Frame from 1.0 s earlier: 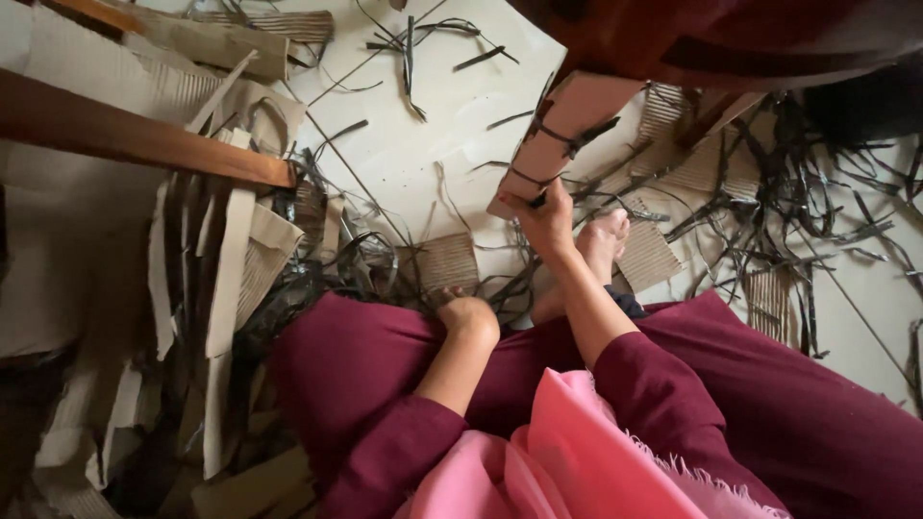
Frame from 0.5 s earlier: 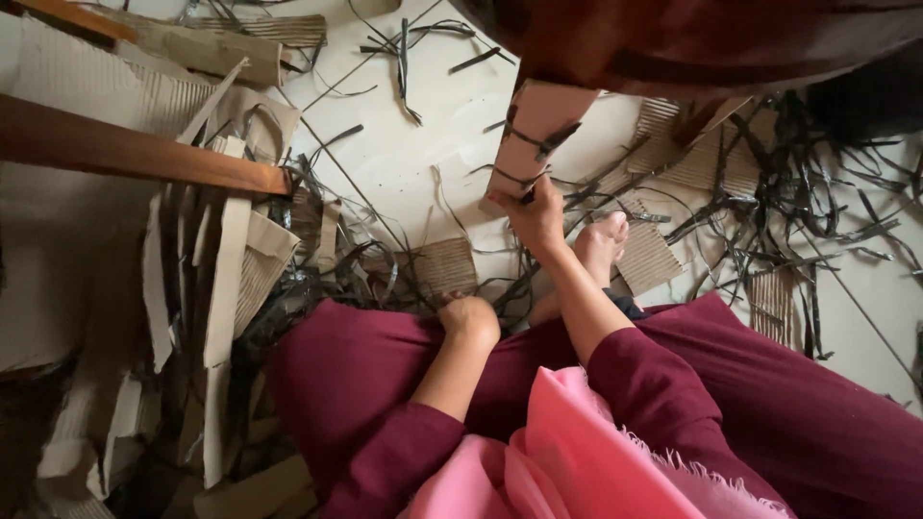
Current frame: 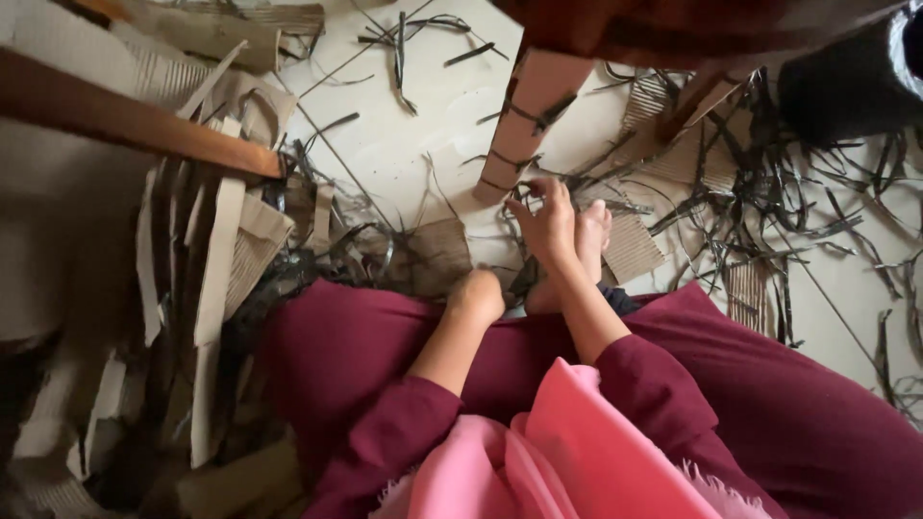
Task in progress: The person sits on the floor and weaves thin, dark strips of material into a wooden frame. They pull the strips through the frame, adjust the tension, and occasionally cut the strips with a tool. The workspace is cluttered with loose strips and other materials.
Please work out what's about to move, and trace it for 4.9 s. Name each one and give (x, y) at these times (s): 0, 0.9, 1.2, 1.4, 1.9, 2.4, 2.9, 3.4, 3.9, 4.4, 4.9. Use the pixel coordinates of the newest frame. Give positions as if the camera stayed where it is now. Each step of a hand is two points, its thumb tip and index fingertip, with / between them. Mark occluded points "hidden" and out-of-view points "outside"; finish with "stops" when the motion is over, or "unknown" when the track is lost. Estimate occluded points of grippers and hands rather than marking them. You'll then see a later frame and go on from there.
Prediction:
metal scissors with dark handles: hidden (453, 255) (464, 242) (477, 235) hidden hidden hidden hidden hidden hidden (503, 268)
long black plastic strip: hidden (337, 266) (337, 266) (337, 266) (337, 266) (337, 261) (377, 262) (351, 246) (333, 231) (374, 187) (391, 181)
left hand: (491, 295)/(487, 289) (490, 332)/(474, 323) (492, 330)/(475, 319) (483, 320)/(472, 309) (472, 306)/(462, 289) (446, 309)/(444, 307) (462, 268)/(466, 256) (353, 243)/(380, 222) (341, 222)/(368, 214) (358, 210)/(369, 192) (439, 249)/(433, 223)
right hand: (507, 199)/(534, 186) (447, 274)/(449, 256) (467, 255)/(471, 241) (477, 244)/(484, 237) (477, 260)/(472, 225) (403, 268)/(393, 258) (528, 218)/(536, 244) (474, 259)/(468, 261) (410, 288)/(408, 281) (443, 288)/(459, 275) (489, 284)/(496, 263)

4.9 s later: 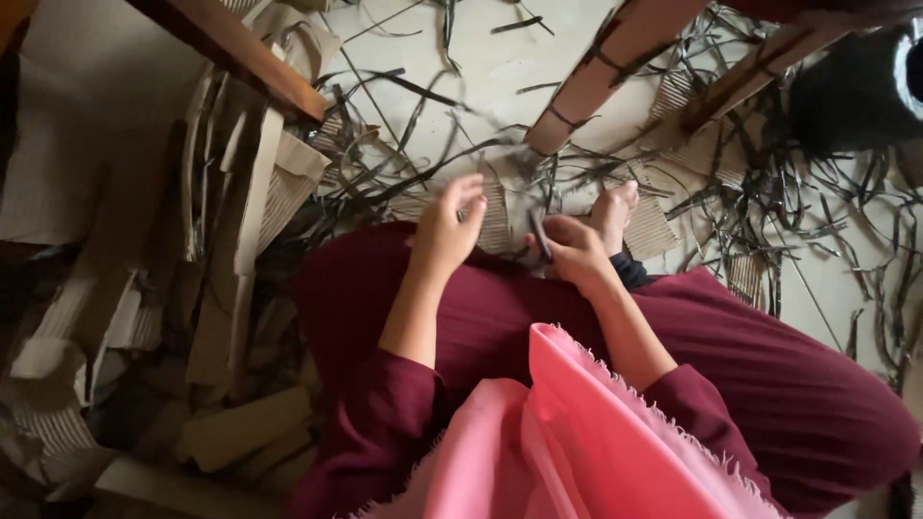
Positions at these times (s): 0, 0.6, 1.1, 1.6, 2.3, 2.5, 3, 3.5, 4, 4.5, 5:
metal scissors with dark handles: (538, 231) (508, 217) (571, 196) (656, 210) (654, 257) (644, 260) (623, 251) (547, 203) (501, 193) (510, 190) (501, 186)
left hand: (486, 201)/(480, 176) (506, 240)/(504, 217) (581, 255)/(563, 201) (687, 286)/(705, 236) (655, 260)/(653, 264) (671, 268)/(670, 268) (652, 266)/(667, 264) (546, 202)/(571, 198) (483, 160)/(505, 156) (487, 165)/(506, 162) (496, 171)/(513, 170)
right hand: (525, 244)/(530, 226) (515, 252)/(520, 221) (588, 230)/(605, 205) (646, 241)/(669, 216) (651, 311)/(682, 281) (641, 310)/(672, 278) (615, 289)/(640, 264) (553, 244)/(571, 224) (515, 196)/(519, 180) (498, 213)/(518, 189) (502, 218)/(522, 203)

